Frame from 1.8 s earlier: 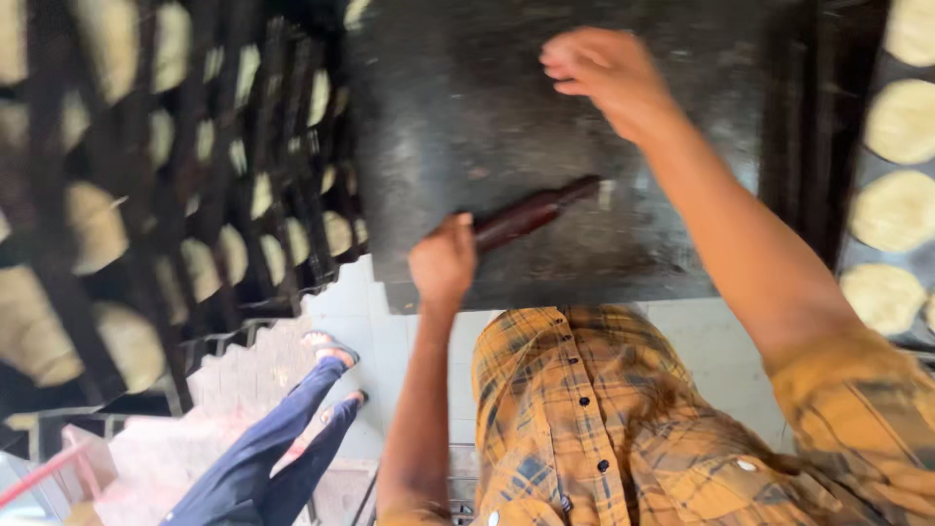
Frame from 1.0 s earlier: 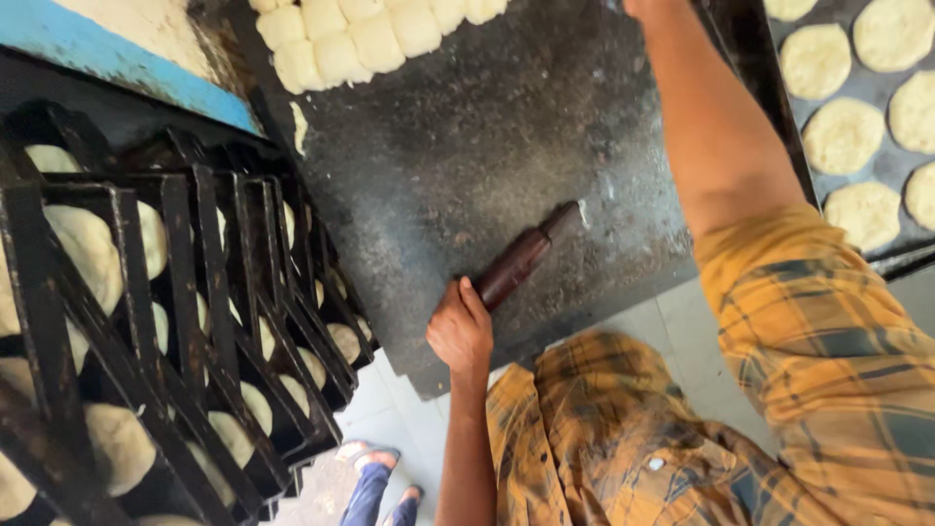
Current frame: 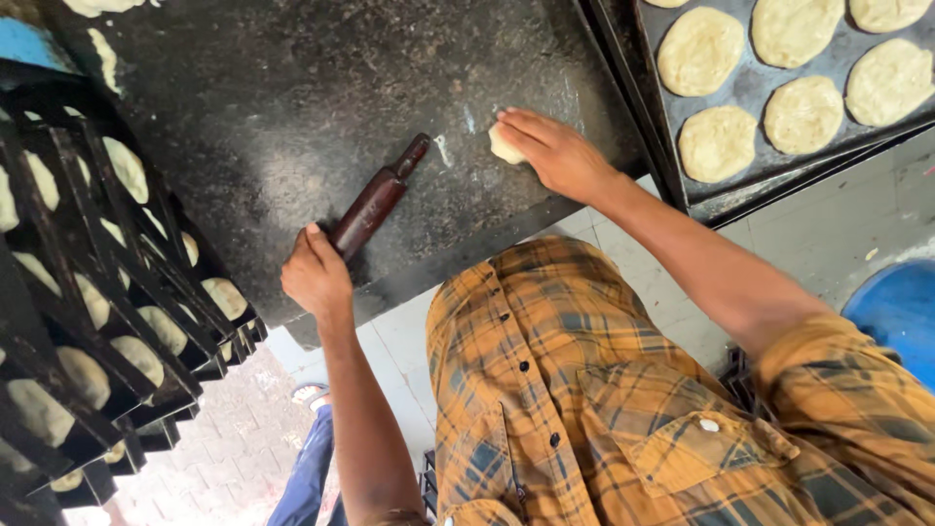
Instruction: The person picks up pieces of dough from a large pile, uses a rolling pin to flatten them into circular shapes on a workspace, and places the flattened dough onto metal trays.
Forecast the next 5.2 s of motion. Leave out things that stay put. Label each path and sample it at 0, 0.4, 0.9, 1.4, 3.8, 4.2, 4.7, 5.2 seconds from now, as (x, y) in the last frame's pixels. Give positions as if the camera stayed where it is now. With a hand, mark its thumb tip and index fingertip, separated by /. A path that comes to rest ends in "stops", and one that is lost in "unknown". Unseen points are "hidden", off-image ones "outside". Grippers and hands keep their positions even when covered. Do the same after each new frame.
dark wooden rolling pin: (367, 212) (372, 199) (472, 156) (476, 185) (423, 189) (381, 204) (369, 198) (398, 189)
pale dough piece: (510, 140) (487, 148) (469, 143) (469, 143) hidden hidden hidden hidden
pale dough piece: hidden hidden hidden hidden outside (501, 137) (478, 141) (480, 147)
left hand: (312, 226)/(317, 232) (315, 214)/(321, 224) (401, 133)/(397, 149) (428, 193)/(419, 201) (368, 196)/(368, 212) (327, 213)/(331, 220) (315, 215)/(321, 222) (342, 195)/(347, 210)
right hand: (525, 157)/(500, 123) (479, 218)/(469, 148) (510, 104)/(524, 106) (496, 139)/(507, 131) outside (495, 138)/(494, 120) (494, 156)/(464, 137) (485, 226)/(474, 148)

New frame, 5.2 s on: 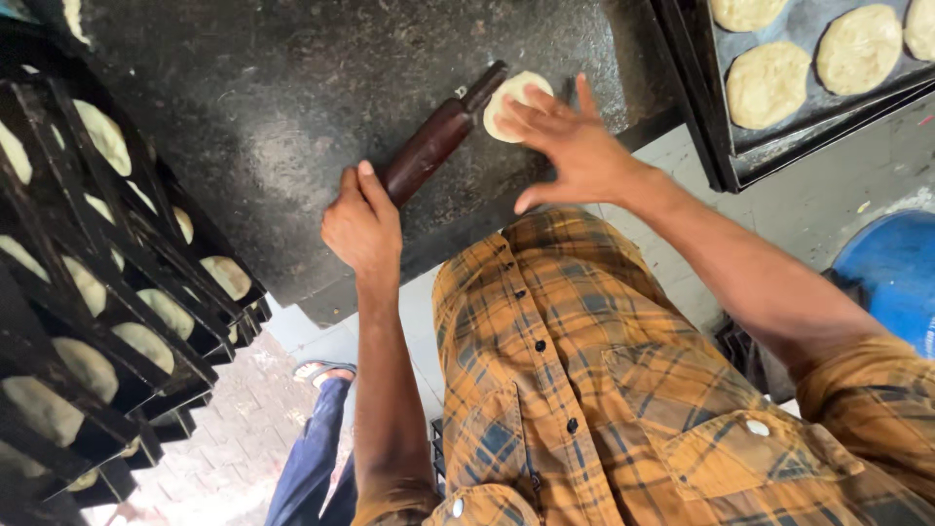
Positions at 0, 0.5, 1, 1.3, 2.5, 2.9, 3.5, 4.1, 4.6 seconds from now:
dark wooden rolling pin: (425, 152) (478, 120) (460, 197) (432, 201) (412, 209) (440, 201) (435, 191) (422, 173) (361, 226)
metal tray of dough rounds: (818, 61) (818, 61) (818, 61) (818, 61) (818, 61) (818, 61) (818, 61) outside hidden
pale dough piece: (517, 107) (497, 115) (498, 105) (540, 103) hidden hidden hidden hidden hidden
left hand: (364, 157)/(367, 174) (412, 64)/(406, 85) (407, 194)/(400, 200) (375, 201)/(370, 216) (358, 211)/(362, 215) (380, 205)/(380, 213) (378, 194)/(378, 205) (361, 185)/(368, 202) (421, 293)/(380, 256)
right hand: (521, 196)/(513, 108) (535, 48)/(563, 75) (512, 104)/(514, 93) (555, 99)/(567, 49) outside outside outside (838, 78)/(823, 67) unknown

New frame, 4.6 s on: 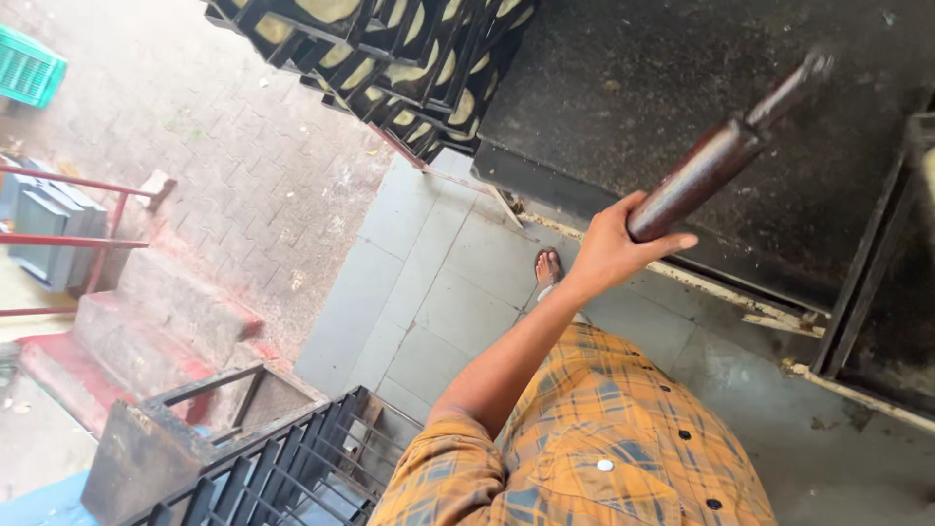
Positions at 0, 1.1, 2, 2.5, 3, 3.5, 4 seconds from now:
dark wooden rolling pin: (695, 180) outside (474, 275) (577, 233) (601, 220) (603, 224) (607, 236)
left hand: (688, 243)/(658, 213) outside (499, 322)/(490, 278) (580, 257)/(550, 249) (602, 243)/(565, 226) (603, 238)/(573, 211) (604, 242)/(572, 218)

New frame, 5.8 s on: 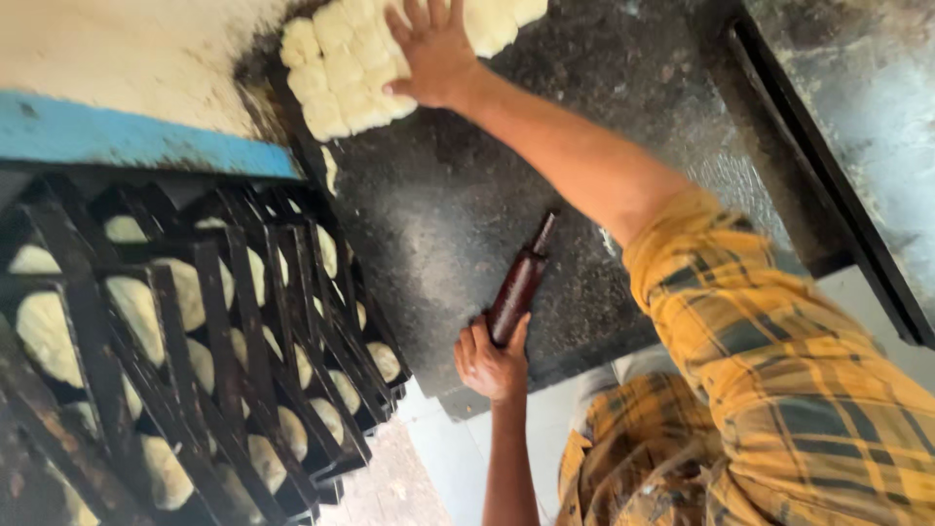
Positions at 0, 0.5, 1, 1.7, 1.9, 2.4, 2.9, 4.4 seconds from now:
dark wooden rolling pin: (514, 297) (504, 305) (503, 293) (487, 266) (478, 288) (483, 284) (517, 265) (586, 302)
pale dough piece: hidden hidden outside (632, 238) (617, 246) (584, 262) (579, 250) (749, 244)
left hand: (526, 310)/(482, 312) (518, 313)/(474, 315) (518, 305)/(475, 310) (503, 282)/(464, 291) (497, 313)/(457, 320) (492, 301)/(458, 312) (487, 281)/(484, 290) (547, 298)/(536, 301)

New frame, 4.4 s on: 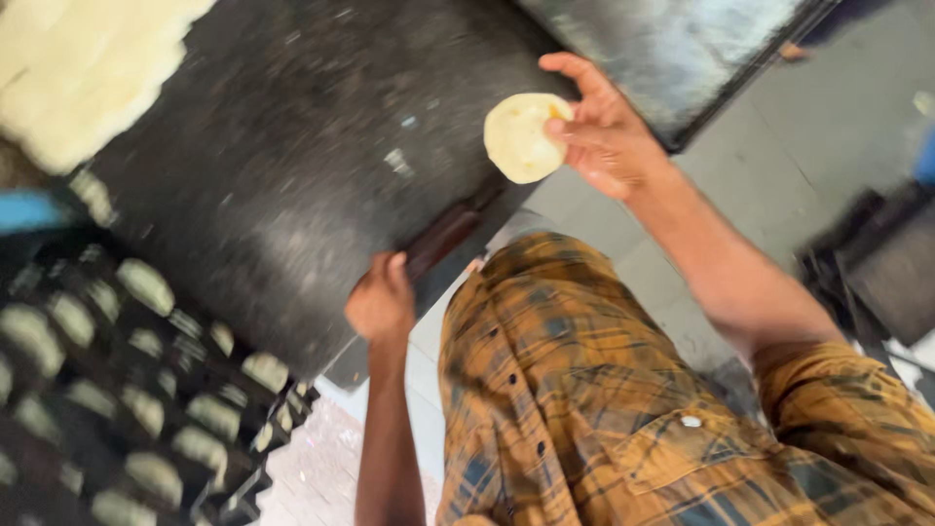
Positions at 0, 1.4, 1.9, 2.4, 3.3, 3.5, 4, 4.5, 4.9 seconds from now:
dark wooden rolling pin: (440, 241) (434, 229) (387, 250) (370, 241) (358, 246) (357, 244) (395, 202) (437, 207) (426, 242)
pale dough piece: (527, 137) (674, 98) (640, 123) stops
pale dough piece: hidden hidden hidden outside (459, 171) (433, 178) (414, 171) (414, 171) (431, 164)
left hand: (398, 252)/(391, 258) (388, 239)/(383, 245) (347, 270)/(348, 276) (328, 270)/(335, 281) (318, 271)/(327, 280) (316, 267)/(326, 277) (349, 225)/(351, 236) (391, 220)/(387, 229) (380, 258)/(378, 264)
right hand: (555, 131)/(552, 62) (685, 105)/(679, 100) outside outside (477, 166)/(445, 154) (457, 196)/(425, 162) (451, 158)/(453, 138) (460, 157)/(474, 158) (439, 166)/(436, 153)

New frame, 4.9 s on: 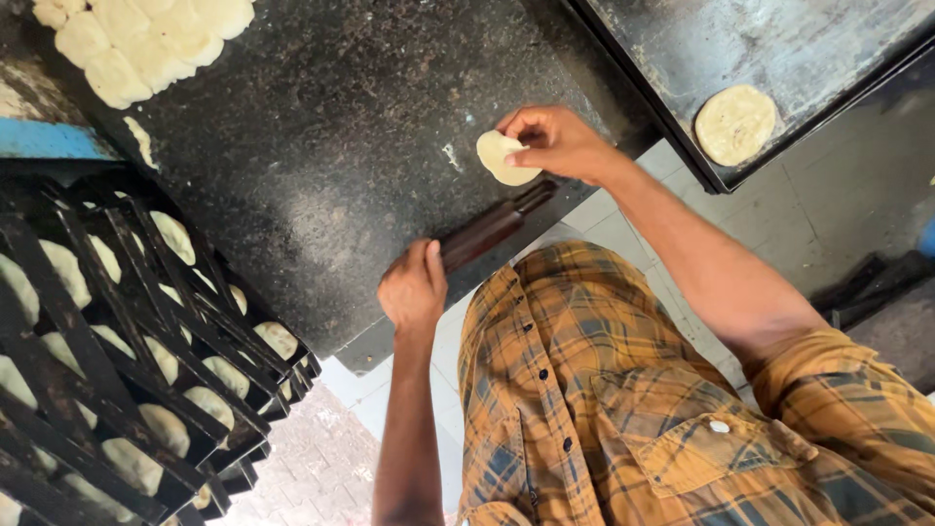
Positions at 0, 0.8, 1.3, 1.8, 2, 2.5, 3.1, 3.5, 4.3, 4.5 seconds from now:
dark wooden rolling pin: (479, 235) (464, 221) (429, 231) (429, 231) (432, 220) (426, 231) (415, 212) (492, 187) (511, 234) (498, 241)
pale dough piece: (507, 158) (729, 47) (690, 73) stops
pale dough piece: hidden hidden hidden hidden (515, 94) (544, 159) (508, 156) (504, 159) (509, 168) (519, 166)
left hand: (433, 243)/(428, 250) (423, 228)/(420, 237) (386, 248)/(388, 259) (380, 249)/(385, 260) (386, 237)/(389, 251) (381, 244)/(385, 255) (371, 234)/(376, 249) (430, 186)/(425, 201) (469, 242)/(457, 247) (452, 246)/(446, 251)
right hand: (508, 162)/(507, 150) (747, 63)/(736, 43) outside unknown

